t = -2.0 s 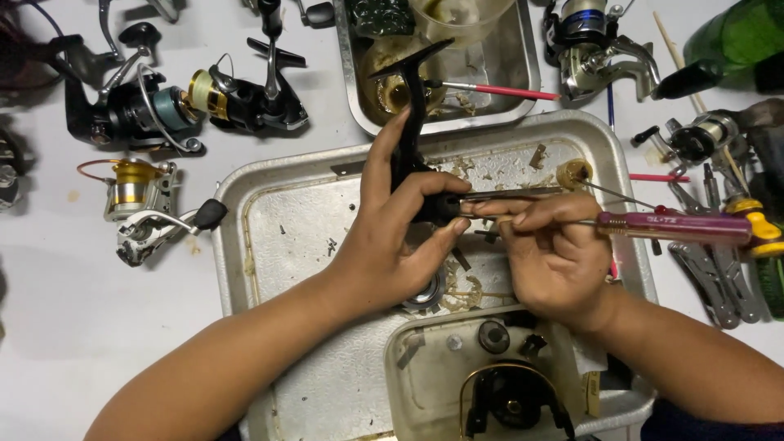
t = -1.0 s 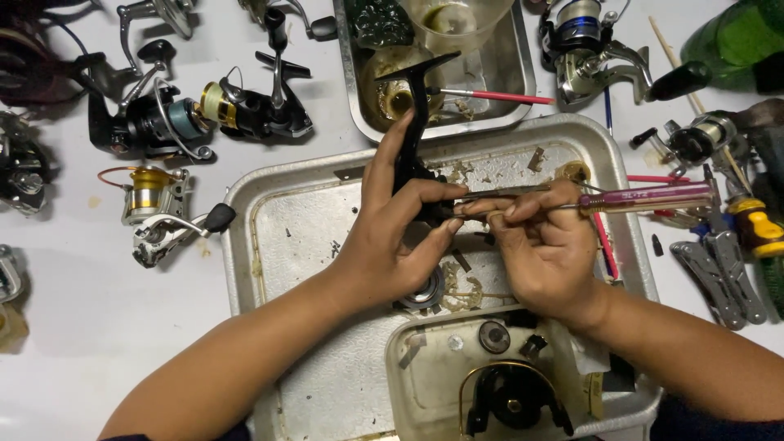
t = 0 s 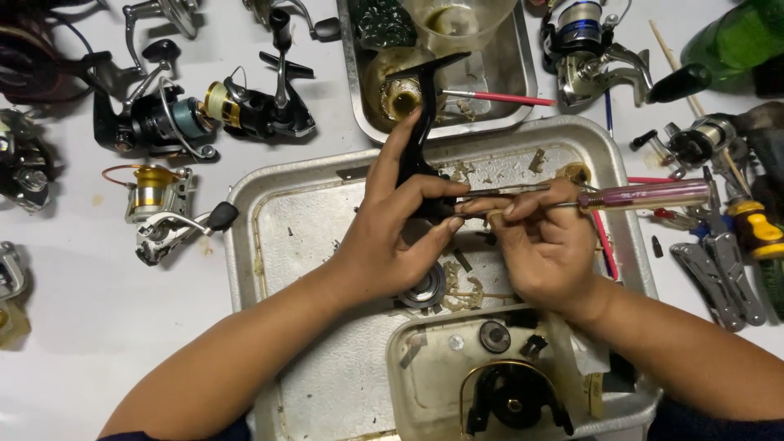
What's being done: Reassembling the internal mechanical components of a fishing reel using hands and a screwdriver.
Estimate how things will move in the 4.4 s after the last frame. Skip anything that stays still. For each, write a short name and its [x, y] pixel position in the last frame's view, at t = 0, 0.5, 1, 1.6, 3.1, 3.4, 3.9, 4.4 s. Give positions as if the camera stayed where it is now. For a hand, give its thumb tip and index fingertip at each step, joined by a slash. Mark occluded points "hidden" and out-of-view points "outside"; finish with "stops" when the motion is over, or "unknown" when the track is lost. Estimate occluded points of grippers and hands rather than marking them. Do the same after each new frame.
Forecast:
black fishing reel body: [419, 175] [424, 179] [420, 181] [424, 182] [406, 150] [387, 178] [380, 203] [380, 200]
pink-handled screwdriver: [593, 201] [630, 207] [638, 221] [605, 230] [617, 168] [560, 219] [541, 216] [539, 215]
left hand: [456, 222]/[464, 192] [465, 239]/[466, 193] [462, 234]/[456, 183] [457, 223]/[451, 183] [416, 202]/[424, 162] [390, 227]/[412, 177] [388, 251]/[402, 192] [386, 227]/[402, 176]
right hand: [497, 219]/[515, 222] [526, 214]/[550, 212] [523, 216]/[548, 217] [505, 221]/[531, 220] [625, 264]/[623, 240] [587, 295]/[584, 274] [569, 288]/[575, 275] [613, 288]/[605, 253]

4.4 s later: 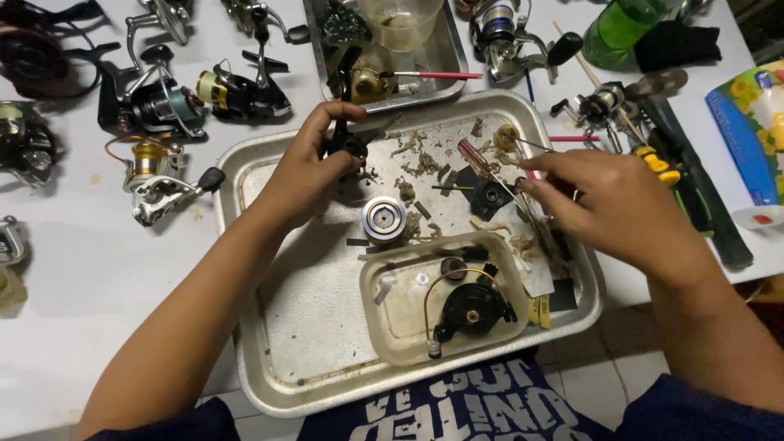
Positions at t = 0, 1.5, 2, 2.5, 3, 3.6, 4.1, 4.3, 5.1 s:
black fishing reel body: [344, 137] [354, 138] [354, 132] [345, 129] [373, 105] [394, 128] [385, 133] [383, 137] [374, 119]
left hand: [350, 160]/[360, 117] [370, 161]/[381, 105] [369, 161]/[370, 103] [361, 162]/[365, 104] [385, 122]/[384, 88] [414, 166]/[411, 127] [407, 171]/[399, 132] [403, 175]/[398, 133] [368, 147]/[379, 99]
right hand: [530, 188]/[524, 168] [538, 225]/[531, 199] [555, 236]/[549, 214] [516, 197]/[508, 173] [488, 150]/[482, 132] [416, 127]/[409, 110] [402, 140]/[397, 129] [400, 140]/[397, 132] [444, 134]/[439, 116]

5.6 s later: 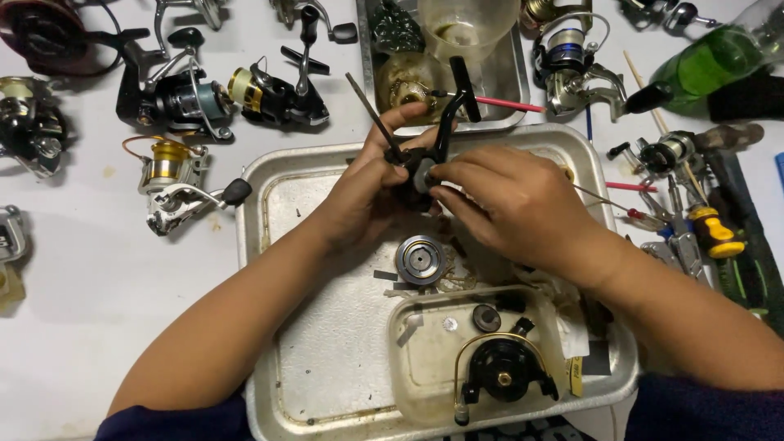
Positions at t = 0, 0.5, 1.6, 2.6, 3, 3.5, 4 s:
black fishing reel body: [426, 165] [424, 169] [427, 148] [421, 154] [405, 167] [393, 165] [392, 169]
left hand: [403, 183]/[423, 111] [419, 182]/[428, 108] [432, 178]/[453, 139] [424, 168]/[443, 155] [409, 186]/[416, 178] [398, 187]/[404, 178] [399, 191]/[405, 183]
right hand: [436, 190]/[436, 173] [439, 182]/[440, 171] [492, 174]/[493, 164] [561, 182]/[560, 177] [600, 217]/[601, 209] [602, 224]/[602, 219] [581, 226]/[581, 227]

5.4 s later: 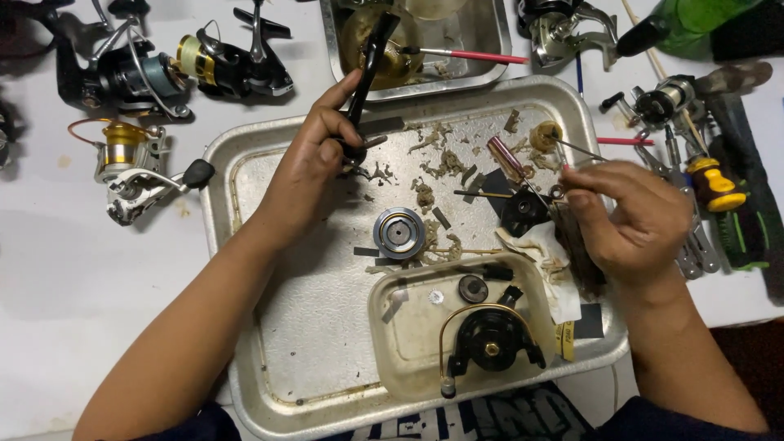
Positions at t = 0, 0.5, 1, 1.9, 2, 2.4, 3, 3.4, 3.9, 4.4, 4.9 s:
black fishing reel body: [353, 135] [325, 138] [327, 143] [359, 155] [360, 157] [362, 161] [364, 159] [362, 164] [360, 163] [359, 161] [282, 199]
left hand: [336, 140]/[356, 146] [294, 129]/[334, 134] [304, 127]/[343, 143] [378, 189]/[382, 142] [380, 194]/[384, 147] [384, 192]/[388, 143] [384, 194]/[387, 141] [385, 201]/[388, 144] [386, 203]/[386, 146] [385, 201]/[382, 143] [308, 235]/[294, 179]
right hand: [571, 184]/[569, 181] [451, 198]/[451, 180] [357, 148]/[354, 122] [403, 89]/[405, 96] [410, 97]/[414, 105] [419, 106]/[428, 111] [416, 166]/[418, 155] [396, 182]/[393, 170] [395, 175]/[393, 171] [402, 175]/[396, 167] [587, 197]/[590, 158]

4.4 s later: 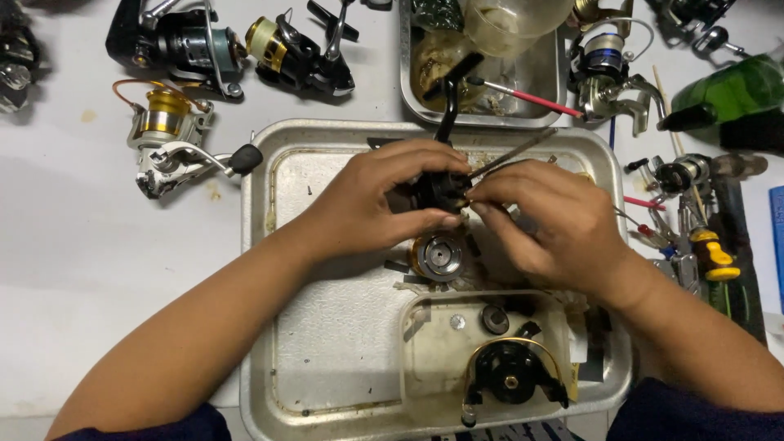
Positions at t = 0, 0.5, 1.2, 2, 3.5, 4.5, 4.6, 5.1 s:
black fishing reel body: [440, 184] [352, 203] [344, 257] stops
left hand: [458, 227]/[469, 171] [374, 248]/[377, 190] [367, 291]/[364, 257] [372, 283]/[357, 253] [463, 160]/[479, 117] [558, 194]/[541, 187] [537, 185]/[517, 182] [471, 190]/[494, 189]
right hand: [476, 205]/[475, 196] [642, 256]/[650, 221] [637, 301]/[635, 278] [624, 301]/[625, 278] [510, 177]/[505, 163] [580, 188]/[582, 164] [574, 206]/[571, 178] [602, 189]/[602, 171]

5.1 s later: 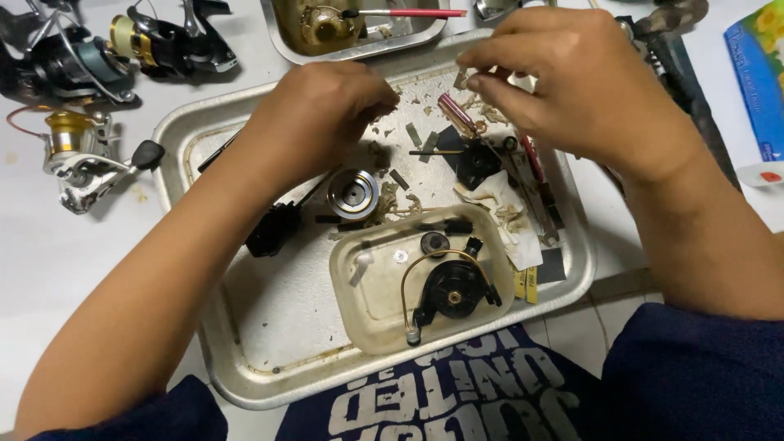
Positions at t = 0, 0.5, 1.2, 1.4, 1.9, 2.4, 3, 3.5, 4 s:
left hand: [360, 123]/[376, 115] [363, 144]/[398, 122] [212, 167]/[236, 150] [182, 228]/[216, 138] [206, 186]/[242, 125] [211, 160]/[224, 137] [206, 172]/[215, 153] [230, 183]/[228, 154] [294, 244]/[266, 170]
right hand: [468, 78]/[462, 59] [513, 121]/[500, 114] [484, 146]/[485, 135] [502, 137]/[465, 127] [413, 110]/[409, 108] [406, 125]/[420, 125] [379, 114]/[370, 96] [423, 129]/[432, 112] [571, 168]/[557, 112]

